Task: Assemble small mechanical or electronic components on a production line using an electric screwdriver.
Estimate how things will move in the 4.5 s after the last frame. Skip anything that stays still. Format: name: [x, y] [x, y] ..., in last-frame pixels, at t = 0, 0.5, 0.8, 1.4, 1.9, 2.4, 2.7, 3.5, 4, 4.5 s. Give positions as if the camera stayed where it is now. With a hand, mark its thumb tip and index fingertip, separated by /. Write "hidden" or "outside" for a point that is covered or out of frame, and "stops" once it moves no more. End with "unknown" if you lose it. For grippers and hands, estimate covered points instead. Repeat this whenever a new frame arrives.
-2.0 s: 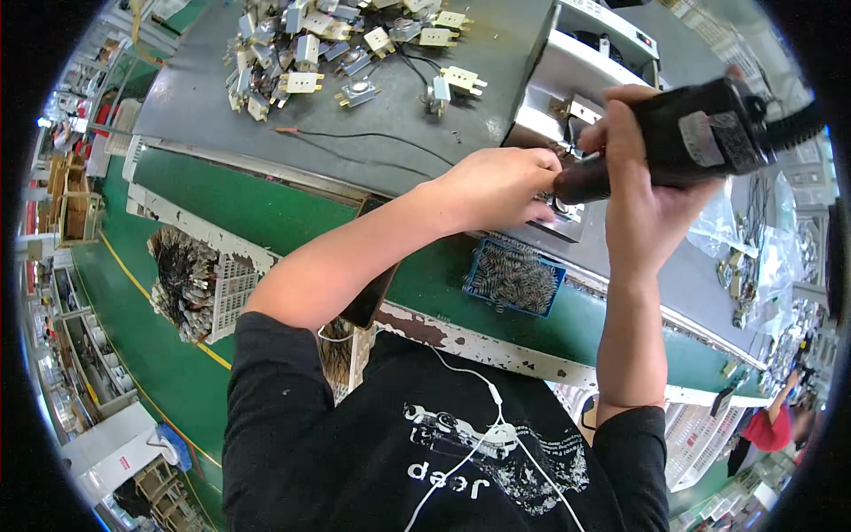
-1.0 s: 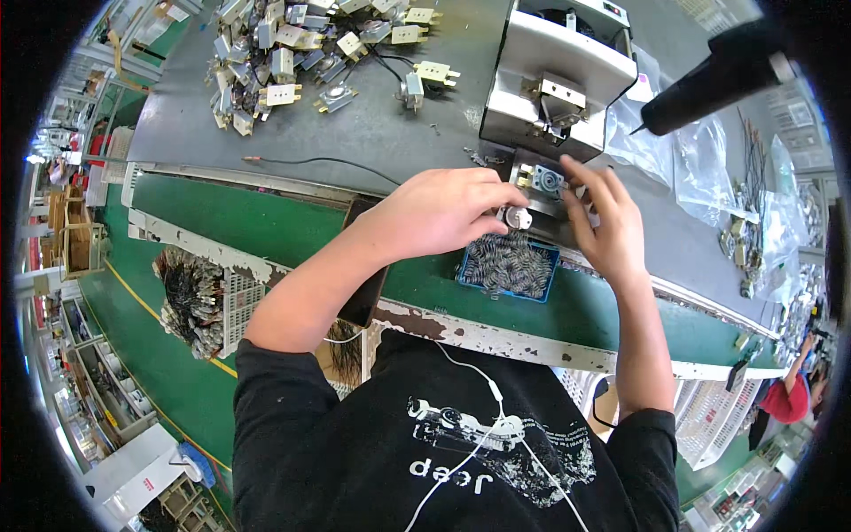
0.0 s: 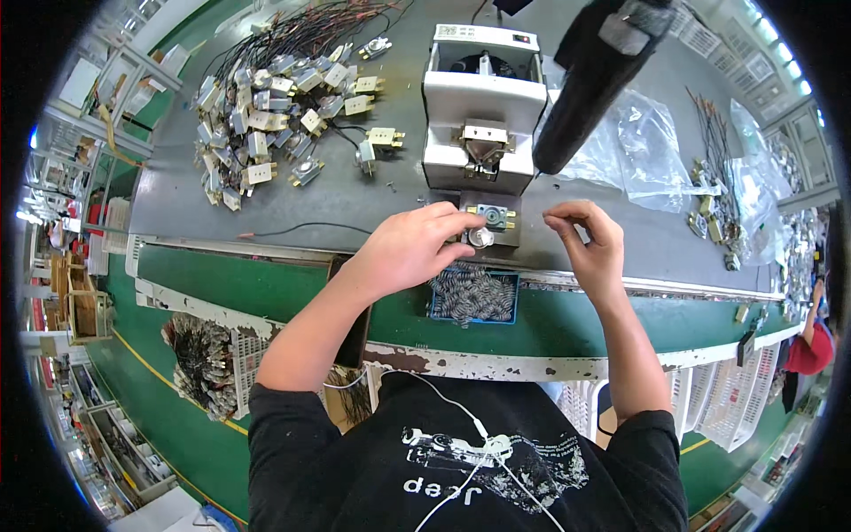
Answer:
round metal thermostat cap with black wire: [480, 237] [479, 244] [473, 244] [465, 232] [459, 230] [457, 237] [463, 232] [461, 230] [457, 225] [465, 231]
left hand: [468, 253]/[478, 223] [465, 261]/[477, 232] [460, 261]/[475, 230] [454, 251]/[463, 222] [447, 249]/[459, 216] [444, 253]/[458, 222] [446, 251]/[460, 218] [445, 248]/[459, 217] [447, 241]/[460, 210] [452, 249]/[461, 217]
right hand: [551, 221]/[553, 208] [567, 219]/[569, 209] [634, 198]/[633, 189] [663, 194]/[667, 189] [563, 258]/[560, 239] [652, 224]/[640, 213] [654, 187]/[659, 170] [660, 184]/[666, 175] [657, 197]/[657, 185] [515, 222]/[508, 209]

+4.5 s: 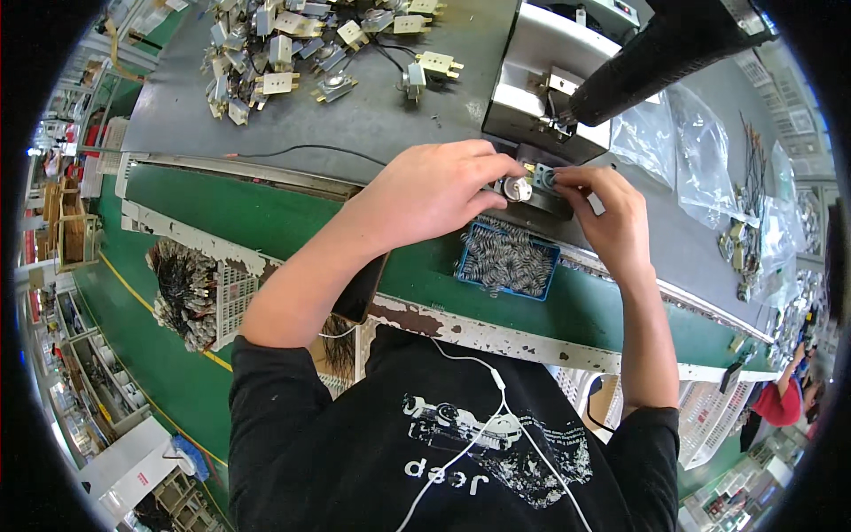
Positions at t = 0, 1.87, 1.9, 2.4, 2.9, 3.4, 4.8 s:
black electric screwdriver: [665, 56] [706, 107] [705, 105] [690, 130] [683, 132] [684, 138] [671, 111]
round metal thermostat cap with black wire: [517, 189] [549, 180] stops
blue-grey thermostat base with brass terminals: [544, 177] [559, 189] stops
left hand: [498, 205]/[516, 172] [538, 195]/[547, 167] [539, 196]/[547, 167] [541, 194]/[546, 171] [542, 192]/[536, 173] [544, 188]/[536, 174] [540, 189]/[540, 163]
right hand: [568, 192]/[566, 176] [781, 106]/[726, 34] [784, 108]/[728, 33] [676, 93]/[685, 54] [651, 87]/[729, 46] [660, 89]/[726, 51] [614, 81]/[638, 32]

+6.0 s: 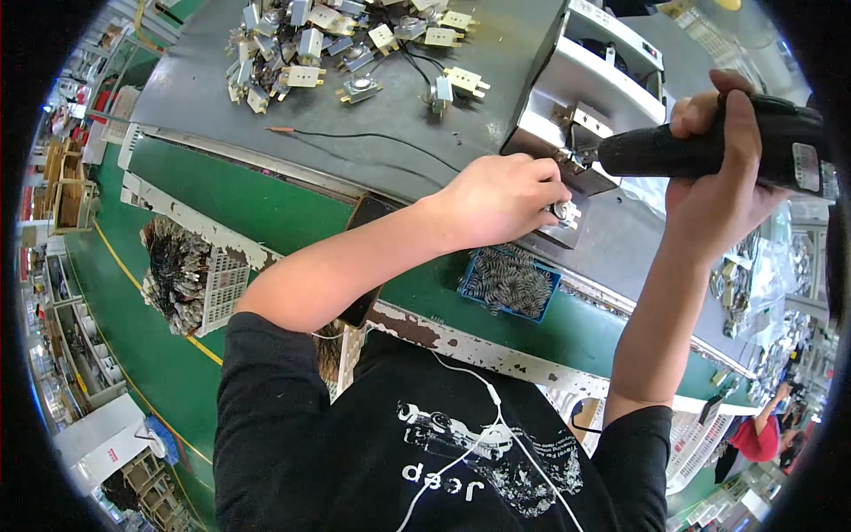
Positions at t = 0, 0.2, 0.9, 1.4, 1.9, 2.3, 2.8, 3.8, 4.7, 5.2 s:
black electric screwdriver: [718, 144] [713, 131] [701, 114] [702, 119] [708, 194] [706, 192] [699, 175] [712, 205] [695, 188] hidden
round metal thermostat cap with black wire: [561, 211] [563, 211] [563, 210] [563, 212] [562, 208] [562, 209] [564, 208] [566, 221] [302, 131] hidden
blue-grey thermostat base with brass terminals: [569, 217] [569, 217] [569, 217] [569, 217] [569, 217] [569, 217] [569, 217] [574, 227] [310, 131] hidden
left hand: [548, 220]/[557, 200] [549, 222]/[558, 201] [549, 223]/[557, 202] [548, 222]/[560, 200] [550, 220]/[558, 196] [548, 220]/[559, 196] [550, 220]/[560, 198] [542, 229]/[570, 214] [312, 162]/[315, 132] [273, 321]/[266, 310]
right hand: [727, 95]/[714, 71] [706, 85]/[739, 61] [679, 62]/[725, 46] [678, 70]/[680, 57] [682, 145]/[716, 131] [672, 148]/[736, 113] [658, 139]/[734, 98] [720, 159]/[715, 127] [720, 140]/[720, 120] unknown

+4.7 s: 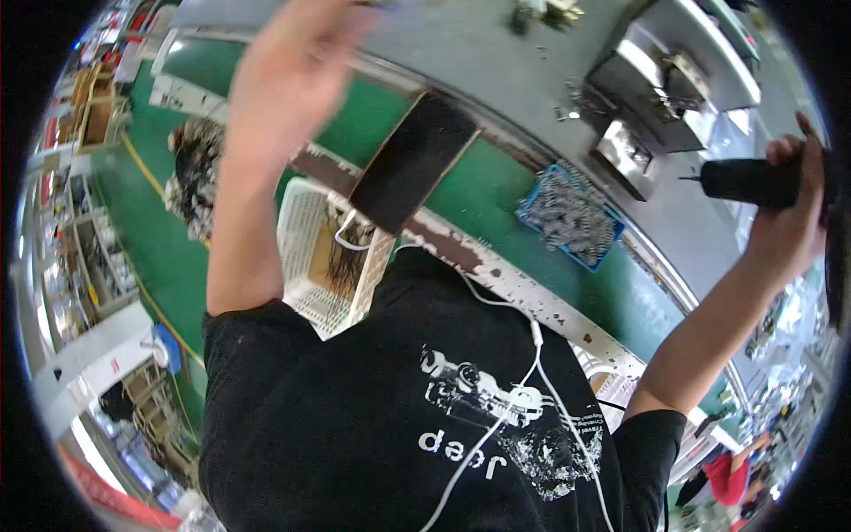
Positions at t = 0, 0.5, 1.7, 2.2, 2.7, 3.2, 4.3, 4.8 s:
black electric screwdriver: [771, 182] hidden [795, 194] [811, 223] [787, 104] [787, 104] [812, 175] [815, 198]
round metal thermostat cap with black wire: hidden hidden [421, 52] [632, 130] [656, 150] [637, 147] [641, 158] [641, 157]
blue-grey thermostat base with brass terminals: hidden hidden [438, 49] [665, 152] [676, 168] [643, 142] [662, 160] [662, 160]
left hand: [376, 38]/[385, 9] [297, 229]/[292, 217] [410, 77]/[444, 17] [584, 142]/[638, 128] [614, 155]/[657, 118] [557, 111]/[557, 100] [622, 166]/[642, 154] [623, 169]/[637, 152]

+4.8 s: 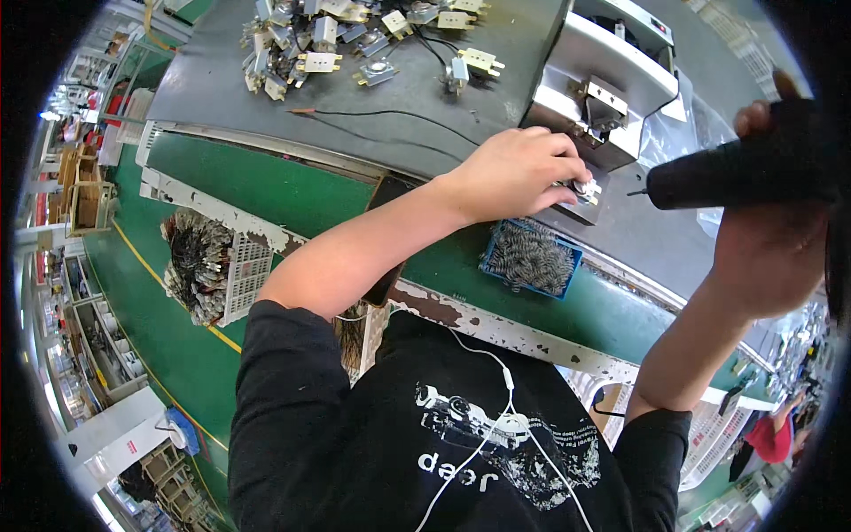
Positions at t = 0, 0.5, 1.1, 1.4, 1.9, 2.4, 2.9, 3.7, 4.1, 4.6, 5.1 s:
black electric screwdriver: [751, 166] [713, 157] [707, 159] [708, 156] [707, 155] [706, 145] [734, 177] [767, 216] [714, 146] [684, 119] [682, 113]
left hand: [570, 203]/[580, 183] [571, 199]/[577, 183] [571, 200]/[578, 183] [570, 200]/[578, 183] [573, 202]/[579, 183] [568, 201]/[579, 184] [584, 199]/[592, 185] [622, 73]/[618, 52] [566, 196]/[573, 172] [569, 197]/[568, 170] [565, 194]/[566, 170]
right hand: [822, 196]/[769, 82] [692, 114]/[702, 90] [679, 120]/[705, 93] [676, 121]/[745, 76] [683, 117]/[698, 90] [666, 120]/[671, 106] [757, 159]/[728, 77] unknown

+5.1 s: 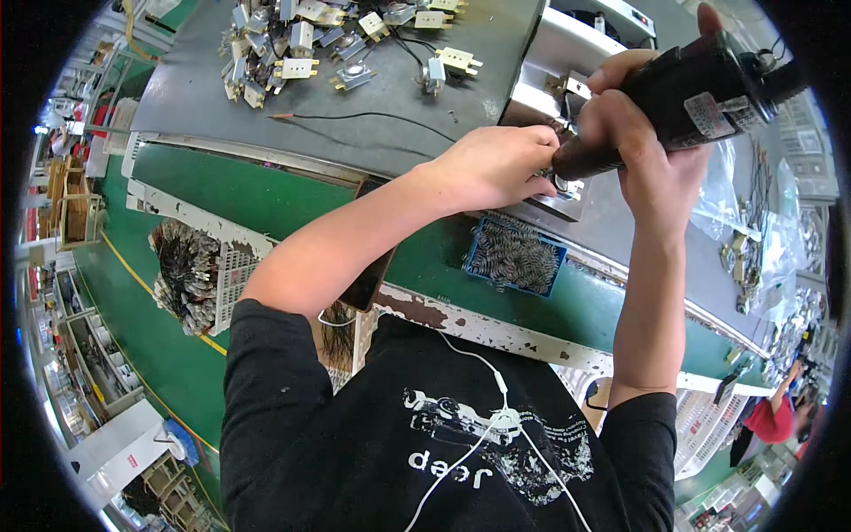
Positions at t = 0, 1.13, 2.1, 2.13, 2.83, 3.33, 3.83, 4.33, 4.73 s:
black electric screwdriver: [665, 106] [722, 88] stops
round metal thermostat cap with black wire: [561, 182] [508, 131] [639, 161] [685, 174] [761, 247] hidden hidden hidden hidden
blue-grey thermostat base with brass terminals: [568, 190] [568, 190] [568, 190] [568, 190] [568, 190] [557, 180] [569, 183] [577, 184] [640, 231]
left hand: [548, 191]/[548, 166] [490, 133]/[493, 122] [509, 150]/[542, 120] [509, 145]/[545, 117] [469, 153]/[486, 137] [496, 181]/[508, 169] [536, 191]/[553, 165] [544, 190]/[558, 165] [581, 231]/[621, 205]
right hand: [608, 99]/[663, 15] [517, 146]/[523, 123] [640, 168]/[636, 148] [681, 179]/[680, 161] [751, 246]/[765, 242] [570, 190]/[565, 163] [702, 200]/[714, 192] [713, 220]/[717, 216] [613, 247]/[616, 192]

